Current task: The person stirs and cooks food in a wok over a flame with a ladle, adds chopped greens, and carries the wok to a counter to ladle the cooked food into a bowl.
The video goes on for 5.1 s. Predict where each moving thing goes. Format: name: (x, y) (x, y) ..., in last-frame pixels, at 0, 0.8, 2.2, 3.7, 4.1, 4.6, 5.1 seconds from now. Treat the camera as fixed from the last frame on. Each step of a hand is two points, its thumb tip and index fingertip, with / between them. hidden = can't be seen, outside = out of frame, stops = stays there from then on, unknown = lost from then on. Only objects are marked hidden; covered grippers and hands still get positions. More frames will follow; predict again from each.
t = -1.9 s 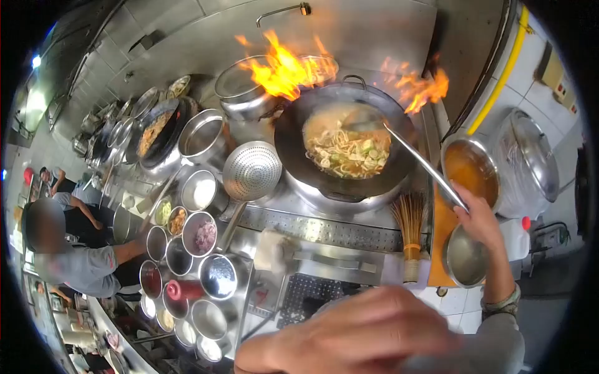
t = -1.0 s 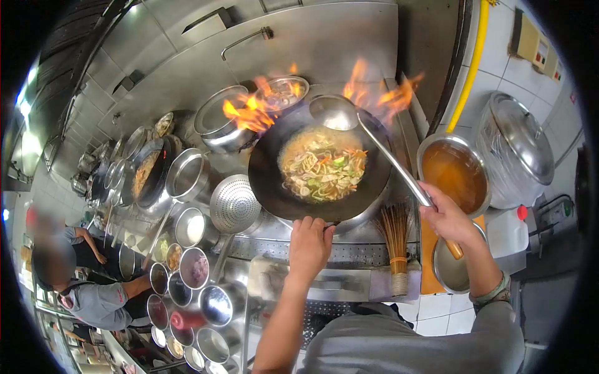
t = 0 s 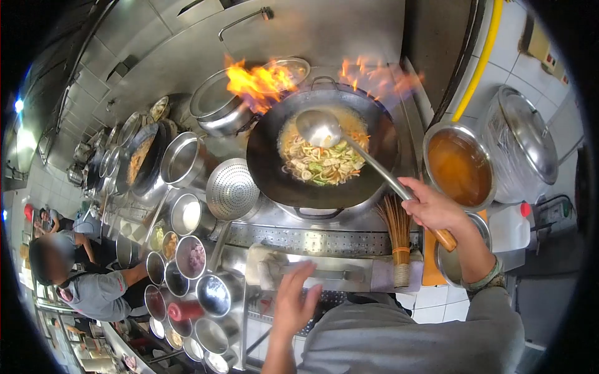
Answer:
long-handled metal ladle: (367, 159) (355, 130) (365, 174) (340, 141) (317, 68) (353, 148) (380, 166)
left hand: (319, 286)/(313, 268) (288, 324)/(285, 316) (274, 336)/(271, 325) (270, 334)/(265, 324) (274, 337)/(268, 328) (270, 332)/(267, 321) (270, 338)/(267, 328)
right hand: (406, 206)/(397, 185) (388, 154)/(388, 155) (392, 226)/(391, 205) (363, 173)/(363, 165) (324, 89)/(329, 86) (376, 189)/(375, 172) (409, 224)/(410, 195)

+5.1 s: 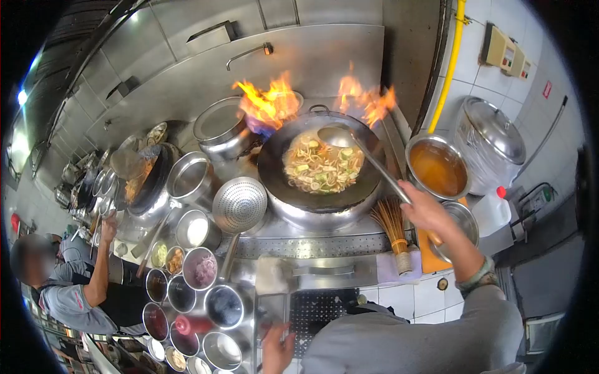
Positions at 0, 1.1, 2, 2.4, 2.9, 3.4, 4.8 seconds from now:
long-handled metal ladle: (376, 165) (355, 173) (368, 155) (372, 170) (409, 170) (396, 155) (367, 205)
left hand: (292, 336)/(289, 326) (299, 329)/(296, 318) (303, 328)/(299, 318) (308, 321)/(303, 309) (345, 213)/(338, 212) (349, 211)/(340, 211) (287, 343)/(283, 331)
right hand: (405, 206)/(402, 184) (375, 207)/(373, 194) (386, 196)/(387, 178) (404, 208)/(399, 190) (462, 194)/(447, 175) (425, 206)/(422, 183) (401, 238)/(395, 213)

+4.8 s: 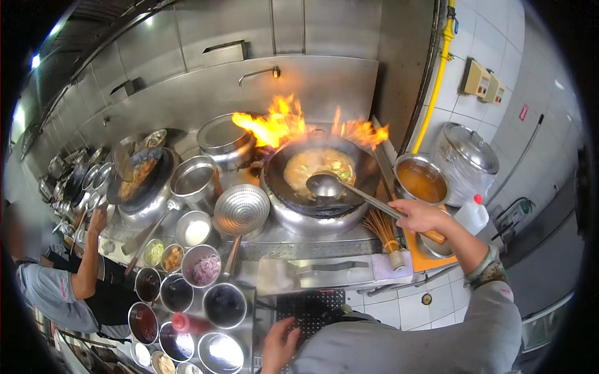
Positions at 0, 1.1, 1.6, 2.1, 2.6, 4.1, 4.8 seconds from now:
long-handled metal ladle: (370, 199) (267, 116) (247, 122) (253, 97) (251, 90) (250, 98) (238, 165)
left hand: (300, 332)/(294, 321) (284, 329)/(273, 321) (288, 352)/(276, 349) (287, 350)/(275, 348) (288, 352)/(276, 349) (296, 353)/(283, 354) (272, 348)/(260, 342)
right hand: (399, 224)/(392, 207) (288, 137)/(284, 132) (267, 136)/(267, 134) (262, 91)/(266, 91) (258, 83)/(262, 82) (256, 92)/(260, 92) (279, 157)/(271, 165)

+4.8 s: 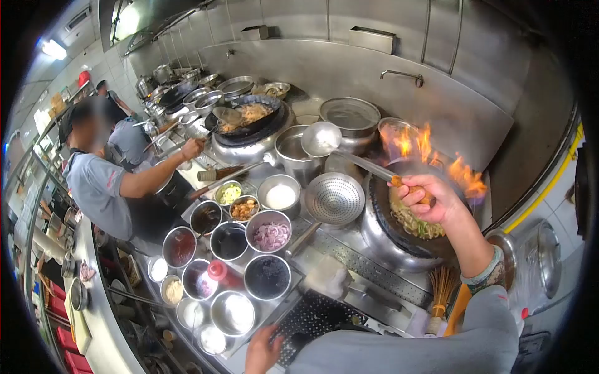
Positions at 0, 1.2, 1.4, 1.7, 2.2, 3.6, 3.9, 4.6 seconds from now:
long-handled metal ladle: (363, 164) (422, 194) (450, 226) (468, 241) (457, 247) (451, 174) (436, 153) (372, 130)
left hand: (284, 339)/(278, 328) (303, 335)/(305, 322) (320, 325)/(326, 312) (318, 311)/(322, 297) (324, 321)/(329, 306) (309, 324)/(309, 310) (275, 335)/(271, 324) (271, 360)/(261, 350)
right hand: (407, 178)/(395, 182) (432, 278)/(438, 250) (451, 282)/(459, 260) (461, 286)/(467, 272) (453, 289)/(455, 277) (463, 199)/(457, 199) (435, 181)/(438, 165) (382, 151)/(378, 140)

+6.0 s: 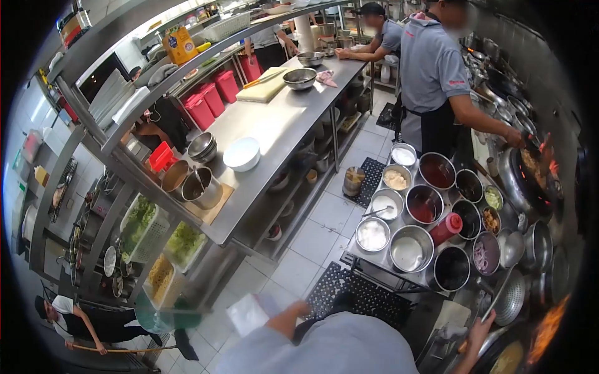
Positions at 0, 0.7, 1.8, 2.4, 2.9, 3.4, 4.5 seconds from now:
left hand: (312, 311)/(307, 313) (315, 304)/(313, 306) (335, 319)/(335, 314) (326, 309)/(330, 302) (316, 306)/(321, 299) (319, 304)/(327, 296) (321, 297)/(332, 292)
right hand: (485, 319)/(497, 308) (483, 323)/(493, 311) (471, 323)/(485, 314) (473, 326)/(485, 317) (473, 324)/(487, 316) (475, 323)/(488, 316) (478, 321)/(488, 314)

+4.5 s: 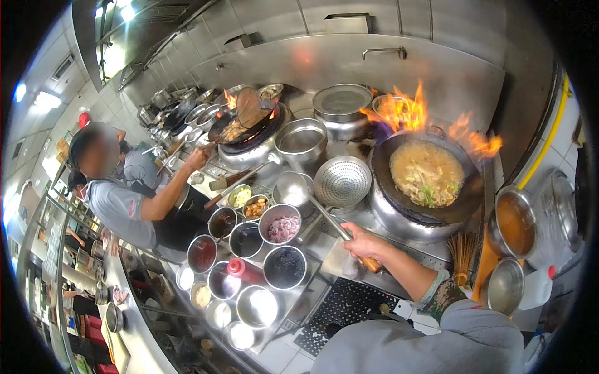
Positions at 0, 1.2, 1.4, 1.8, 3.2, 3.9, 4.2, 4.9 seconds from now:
long-handled metal ladle: (326, 214) (326, 213) (326, 214) (328, 211) (458, 193) (468, 205) (464, 208) (456, 199)
left hand: (317, 366)/(313, 356) (315, 360)/(312, 355) (314, 360)/(312, 355) (313, 357)/(311, 354) (412, 244)/(409, 229) (439, 224)/(430, 221) (436, 236)/(432, 219) (396, 330)/(410, 318)
right hand: (341, 246)/(340, 226) (349, 245)/(345, 226) (347, 244)/(345, 226) (346, 240)/(343, 225) (467, 231)/(469, 214) (481, 244)/(479, 231) (472, 247)/(472, 232) (464, 244)/(467, 223)

